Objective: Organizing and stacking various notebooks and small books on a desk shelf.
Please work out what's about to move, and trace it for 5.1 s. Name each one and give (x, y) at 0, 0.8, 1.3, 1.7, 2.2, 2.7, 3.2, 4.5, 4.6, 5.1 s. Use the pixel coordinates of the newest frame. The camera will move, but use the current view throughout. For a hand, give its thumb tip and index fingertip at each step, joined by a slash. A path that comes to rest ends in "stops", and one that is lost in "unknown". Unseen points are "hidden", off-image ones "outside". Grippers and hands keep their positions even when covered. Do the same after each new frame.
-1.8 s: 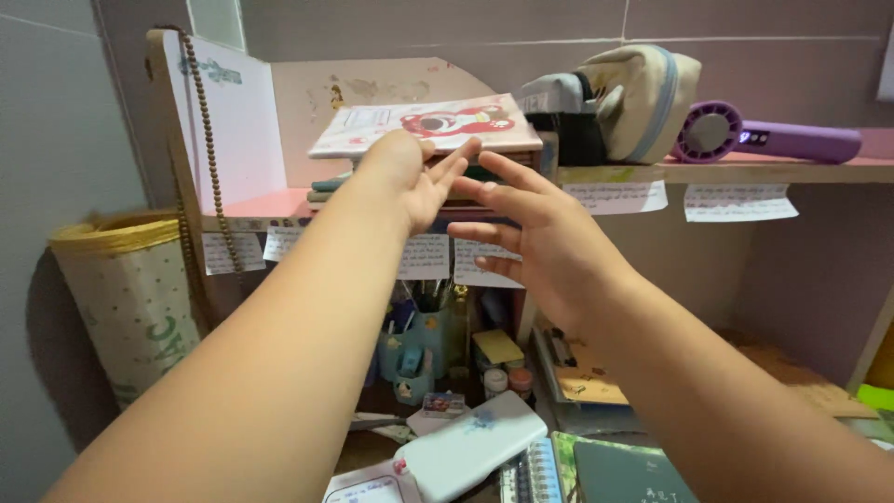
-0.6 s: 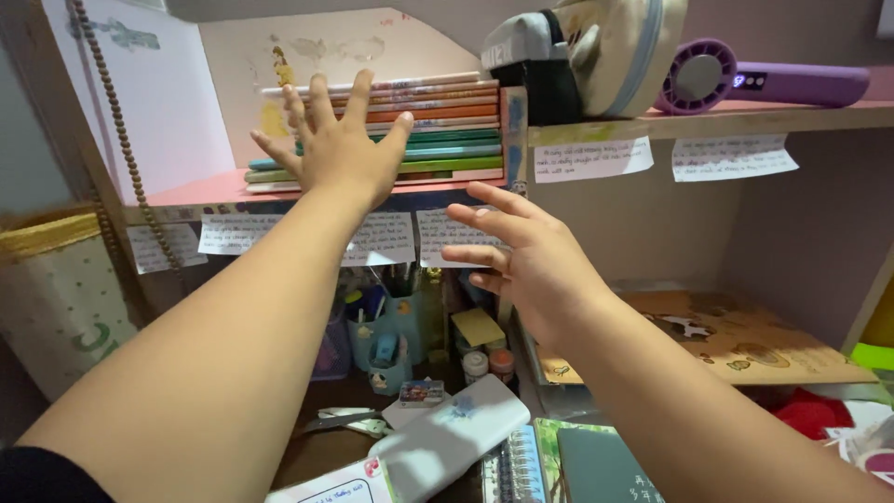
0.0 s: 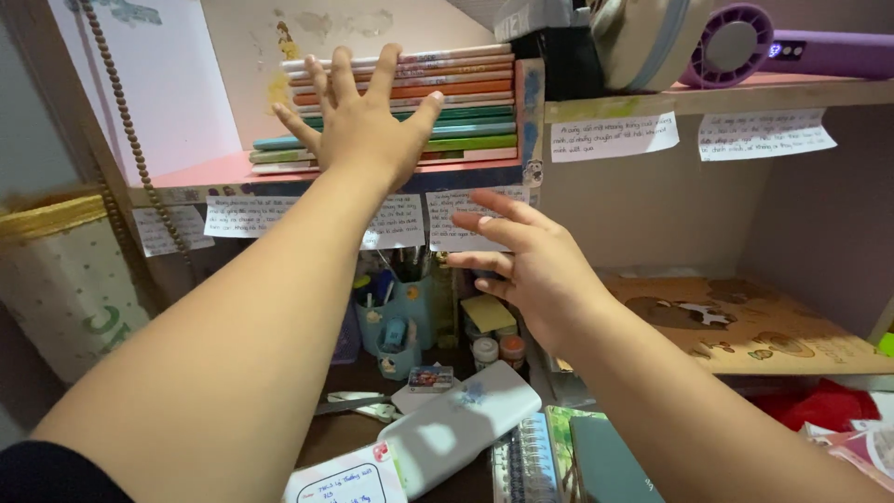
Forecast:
pink bear notebook titled Địa lí: (346, 481) (346, 481) outside outside outside outside outside (319, 471) (340, 395) (327, 51)
left hand: (436, 94)/(395, 47) (377, 381)/(355, 295) outside outside/(220, 496) outside/(248, 489) outside/(256, 498) outside/(248, 496) (247, 439)/outside (309, 273)/(323, 329) (258, 55)/(290, 66)
right hand: (481, 220)/(467, 195) (456, 430)/(431, 406) outside/(395, 493) outside outside (419, 499)/(393, 466) outside (461, 373)/(415, 396) (490, 330)/(421, 358) (471, 102)/(428, 116)

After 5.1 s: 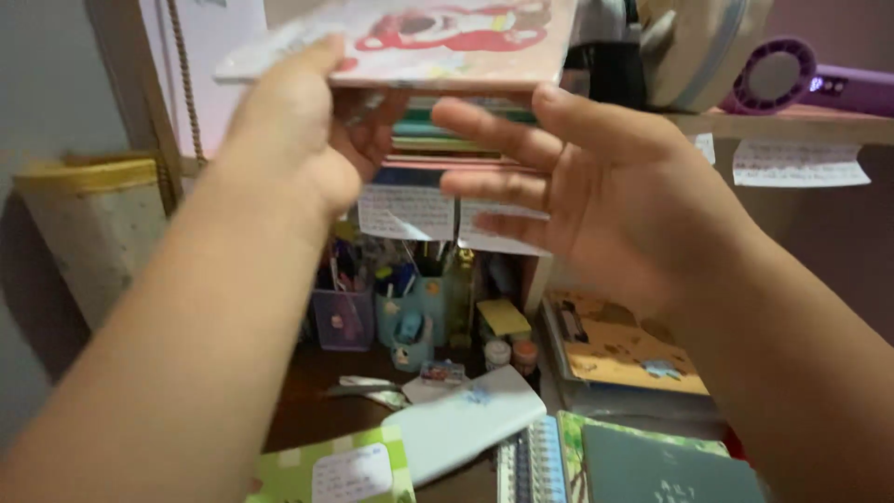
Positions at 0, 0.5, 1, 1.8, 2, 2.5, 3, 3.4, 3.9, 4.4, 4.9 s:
pink bear notebook titled Địa lí: (412, 42) outside outside (449, 28) (446, 35) hidden hidden hidden hidden hidden hidden
green cute panda notebook: (332, 472) (332, 472) (332, 472) (332, 472) (332, 472) outside outside outside outside outside outside
left hand: (337, 44)/(362, 56) outside/(451, 6) (470, 43)/outside (482, 80)/(454, 37) (431, 175)/(389, 121) outside/(196, 499) outside/(226, 487) outside/(256, 485) (188, 489)/(210, 456) (194, 476)/(206, 468) (197, 476)/(213, 471)
right hand: (542, 97)/(496, 109) (538, 14)/outside (533, 77)/(557, 6) (527, 182)/(541, 114) (488, 273)/(471, 243) outside/(369, 442) (392, 492)/(370, 434) (398, 469)/(375, 434) (416, 455)/(393, 420) stops

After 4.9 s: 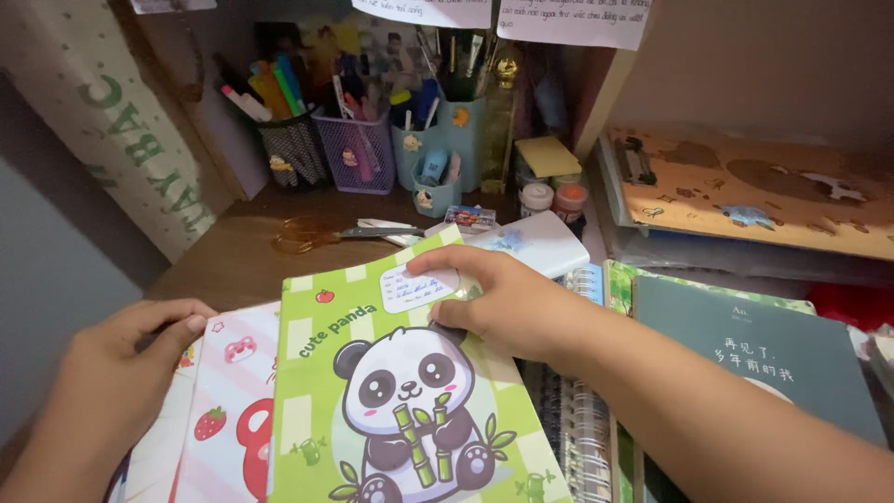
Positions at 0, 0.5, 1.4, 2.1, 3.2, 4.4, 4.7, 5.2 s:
green cute panda notebook: (408, 384) (408, 390) (407, 383) (402, 378) outside outside outside outside
left hand: (195, 323)/(214, 320) (195, 322)/(216, 322) (209, 316)/(217, 324) (185, 278)/(196, 290) outside outside outside outside
right hand: (435, 310)/(408, 276) (435, 314)/(408, 277) (434, 310)/(405, 275) (442, 305)/(412, 255) (539, 110)/(460, 154) unknown

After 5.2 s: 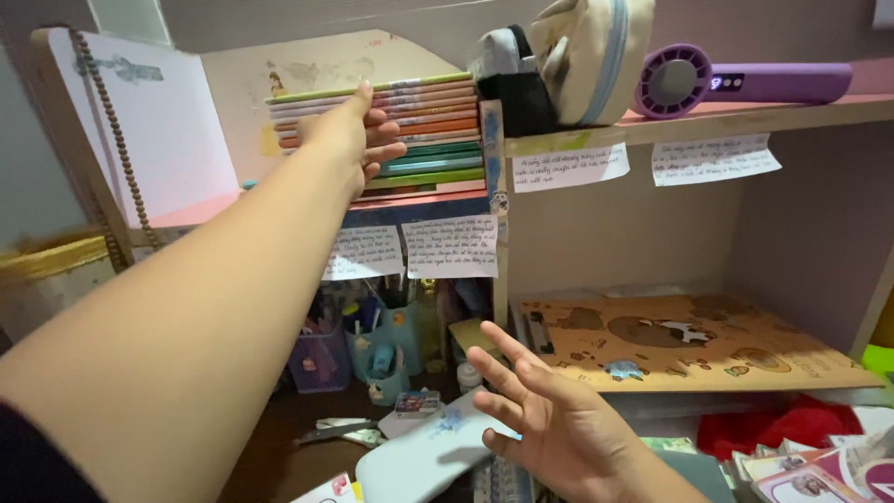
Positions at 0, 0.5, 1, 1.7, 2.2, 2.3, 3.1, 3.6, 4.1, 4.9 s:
green cute panda notebook: (372, 88) (410, 17) stops
pink notebook with red bear: (324, 492) (324, 492) outside outside outside outside outside outside (332, 490) (274, 150)
left hand: (363, 83)/(379, 117) outside/(246, 493) outside outside outside outside outside outside outside (135, 147)/(160, 199)
right hand: (515, 359)/(486, 327) (413, 429)/(389, 398) outside outside/(341, 483) (378, 459)/(364, 409) (378, 458)/(362, 417) (397, 419)/(382, 396) (398, 419)/(373, 404) (371, 423)/(365, 429) (461, 177)/(450, 187)

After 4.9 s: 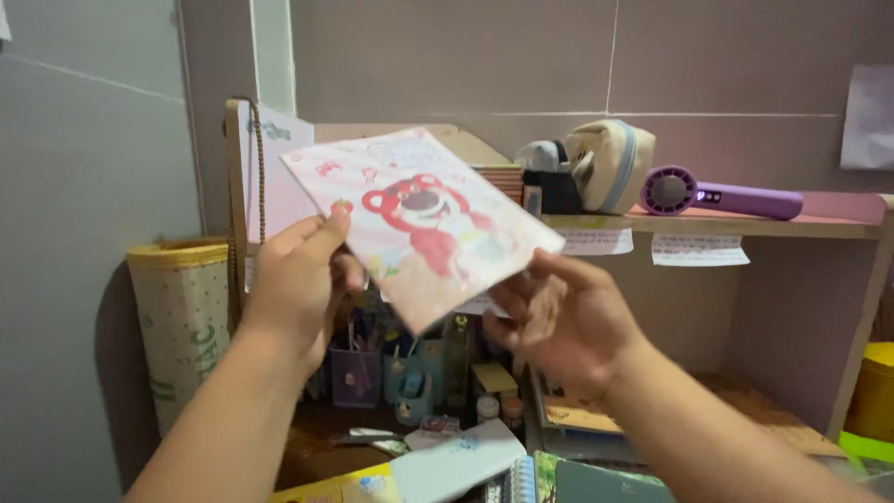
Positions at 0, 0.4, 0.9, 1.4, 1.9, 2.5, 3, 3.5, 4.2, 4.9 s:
pink notebook with red bear: (419, 221) (434, 159) (411, 174) (428, 165) (433, 166) (432, 168) (450, 167) stops
yellow notebook with cartoon girl: (342, 489) (342, 489) (342, 489) (342, 489) (342, 489) (342, 489) (342, 489) (342, 489) (342, 489) outside
left hand: (346, 209)/(352, 241) (389, 167)/(399, 171) (396, 187)/(387, 189) (434, 157)/(426, 162) (436, 153)/(454, 180) (425, 163)/(346, 170) (397, 155)/(386, 170) (380, 154)/(369, 171) (259, 502)/(252, 468) outside/(250, 494)
right hand: (534, 253)/(525, 258) (565, 170)/(542, 150) (589, 198)/(568, 174) (607, 226)/(587, 198) (598, 234)/(579, 209) (604, 253)/(587, 227) (598, 265)/(581, 245) (591, 276)/(572, 258) (416, 415)/(409, 404) (400, 464)/(389, 461)

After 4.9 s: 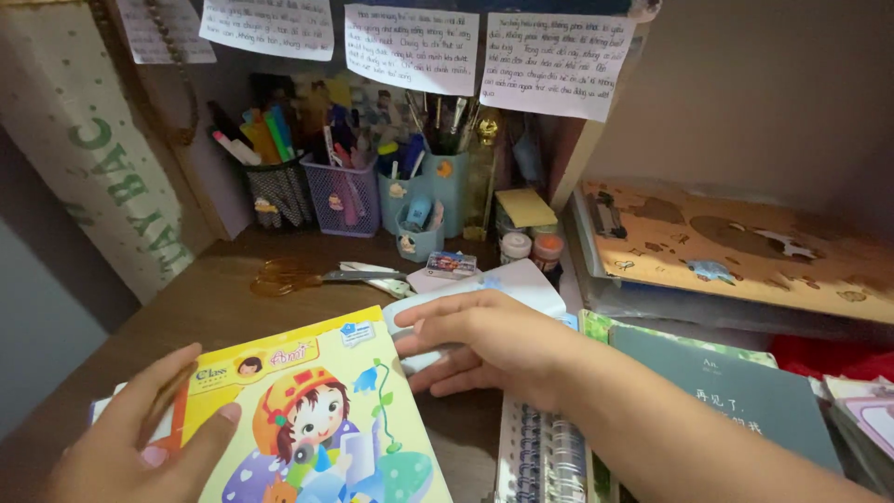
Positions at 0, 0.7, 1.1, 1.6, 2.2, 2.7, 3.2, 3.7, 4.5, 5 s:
yellow notebook with cartoon girl: (314, 426) (351, 457) (340, 446) (250, 312) outside outside outside outside outside hidden
left hand: (233, 411)/(200, 354) (195, 421)/(235, 385) (231, 430)/(271, 397) (26, 255)/(115, 241) outside outside outside outside outside (251, 87)/(256, 101)
right hand: (411, 337)/(394, 324) (407, 358)/(393, 355) (399, 351)/(378, 356) (466, 256)/(366, 344) (571, 35)/(483, 54) outside outside outside outside (387, 141)/(367, 99)

